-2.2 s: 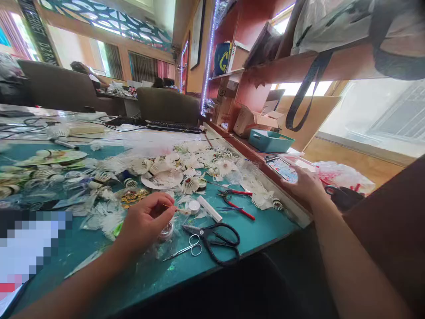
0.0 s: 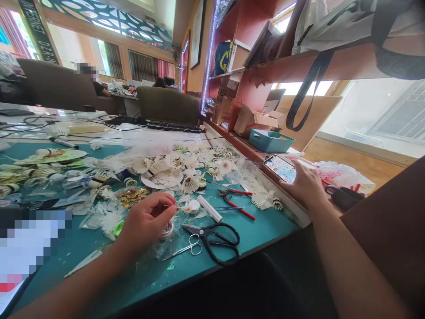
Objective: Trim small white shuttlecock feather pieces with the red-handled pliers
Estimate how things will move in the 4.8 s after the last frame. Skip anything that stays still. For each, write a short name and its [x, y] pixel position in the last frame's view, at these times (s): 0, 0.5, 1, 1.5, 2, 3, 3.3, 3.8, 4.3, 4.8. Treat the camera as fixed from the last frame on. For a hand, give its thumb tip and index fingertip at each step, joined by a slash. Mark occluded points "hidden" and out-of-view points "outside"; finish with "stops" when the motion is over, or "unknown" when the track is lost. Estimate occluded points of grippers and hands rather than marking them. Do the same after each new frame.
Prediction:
right hand: [280, 179]/[291, 159] [280, 179]/[289, 161] [281, 179]/[285, 166] stops

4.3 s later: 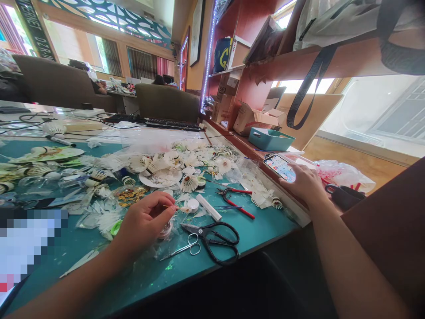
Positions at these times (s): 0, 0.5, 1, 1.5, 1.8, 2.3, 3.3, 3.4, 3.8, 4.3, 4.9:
smartphone with light case: [279, 167] [279, 167] [279, 168] [278, 167] [278, 167] [278, 168] [283, 165] [283, 166] [286, 172] stops
right hand: [279, 177]/[287, 163] [280, 178]/[287, 163] [279, 177]/[287, 161] [279, 178]/[288, 158] [280, 177]/[284, 163] [279, 177]/[281, 168] [283, 173]/[296, 163] [284, 173]/[297, 164] [260, 180]/[255, 178] [236, 202]/[238, 198] [214, 225]/[212, 230]

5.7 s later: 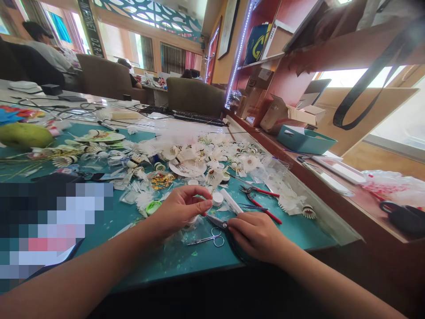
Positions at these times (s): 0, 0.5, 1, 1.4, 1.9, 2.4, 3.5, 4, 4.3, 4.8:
large black-handled scissors: [230, 229] [230, 229] [229, 230] [229, 229] [230, 230] [236, 234] [249, 222] [253, 222] [256, 224] [256, 224]
small white feather piece: [216, 203] [218, 200] [214, 196] [211, 195] [215, 206] [215, 213] [230, 221] [231, 222] [230, 222] [234, 221]
left hand: [220, 203]/[211, 200] [218, 202]/[210, 209] [211, 201]/[204, 203] [208, 201]/[200, 203] [206, 203]/[199, 204] [213, 201]/[206, 198] [221, 224]/[216, 225] [218, 224]/[218, 227] [219, 223]/[217, 225] [225, 224]/[226, 228]
right hand: [232, 228]/[228, 228] [232, 230]/[227, 229] [232, 232]/[227, 231] [232, 233]/[226, 231] [234, 233]/[226, 230] [247, 208]/[243, 206] [260, 224]/[253, 218] [265, 230]/[251, 212] [267, 244]/[247, 204] [270, 226]/[253, 198]

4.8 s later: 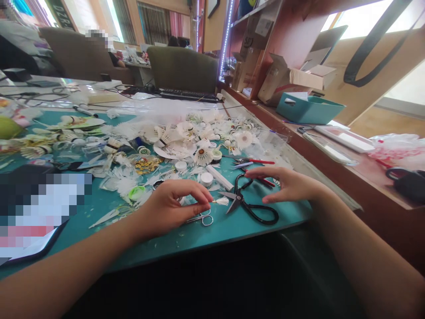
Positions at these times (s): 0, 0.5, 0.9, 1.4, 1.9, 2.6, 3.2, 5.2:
small white feather piece: [222, 201] [245, 191] [245, 194] [249, 193] [245, 195] stops
left hand: [209, 205]/[208, 209] [239, 201]/[241, 207] [240, 200]/[242, 206] [246, 202]/[245, 205] [240, 202]/[242, 206] [199, 210]/[208, 209] [177, 200]/[190, 203] [172, 199]/[187, 203]
right hand: [261, 203]/[245, 175] [258, 163]/[258, 158] [255, 165]/[256, 159] [254, 166]/[254, 161] [253, 167]/[253, 161] [256, 167]/[245, 162] [255, 170]/[243, 167] [254, 172]/[245, 170]

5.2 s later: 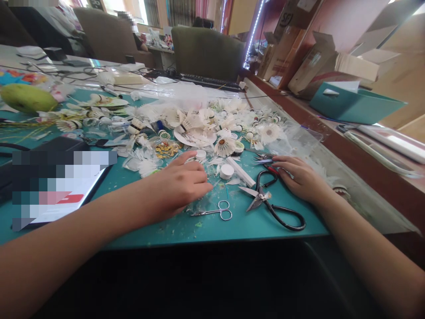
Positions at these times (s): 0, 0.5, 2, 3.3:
left hand: [192, 187]/[207, 193] [190, 159]/[200, 161] [192, 191]/[191, 203] [202, 188]/[198, 196]

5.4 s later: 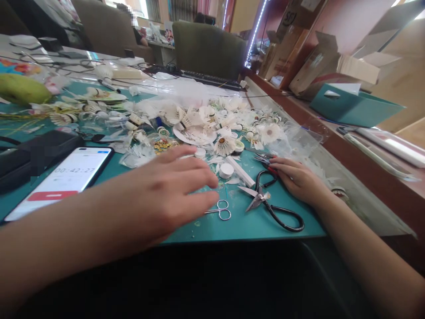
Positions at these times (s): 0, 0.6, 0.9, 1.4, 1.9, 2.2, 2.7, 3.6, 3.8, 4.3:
thin blue-grey tweezers: [265, 160] [270, 163] [280, 155] [235, 164] [225, 191] [217, 188] hidden hidden hidden hidden
left hand: [186, 187]/[204, 201] [206, 177]/[209, 181] [194, 168]/[205, 172] [188, 169]/[203, 173] [190, 178]/[205, 179] [194, 175]/[205, 183] [194, 176]/[204, 188] [195, 177]/[205, 187] stops
right hand: [277, 171]/[265, 166] [276, 171]/[267, 169] [284, 161]/[286, 158] [240, 170]/[227, 163] [245, 195]/[223, 194] [233, 190]/[222, 189] [226, 188]/[223, 194] [228, 188]/[219, 190] [227, 188]/[220, 191] [224, 190]/[224, 196]

